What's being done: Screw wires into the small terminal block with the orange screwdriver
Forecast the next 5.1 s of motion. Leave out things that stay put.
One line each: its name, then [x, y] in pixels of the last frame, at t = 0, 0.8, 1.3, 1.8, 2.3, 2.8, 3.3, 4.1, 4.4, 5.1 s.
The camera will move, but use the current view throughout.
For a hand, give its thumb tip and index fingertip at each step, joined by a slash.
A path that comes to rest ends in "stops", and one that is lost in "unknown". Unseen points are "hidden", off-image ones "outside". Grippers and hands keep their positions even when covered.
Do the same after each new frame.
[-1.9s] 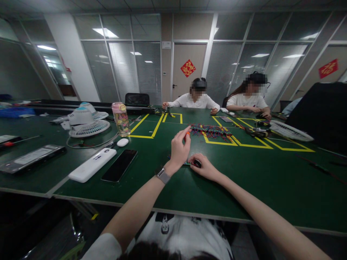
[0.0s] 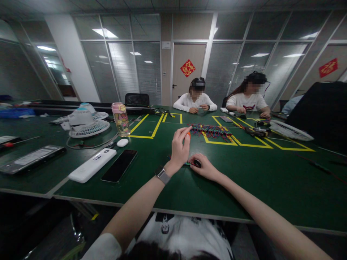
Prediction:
left hand: [188, 134]/[194, 128] [192, 135]/[196, 130] [189, 134]/[195, 129] [188, 134]/[193, 129] [191, 135]/[194, 129] [193, 136]/[194, 131] [195, 137]/[196, 133] [193, 136]/[194, 130] [189, 135]/[195, 129] [195, 137]/[194, 131]

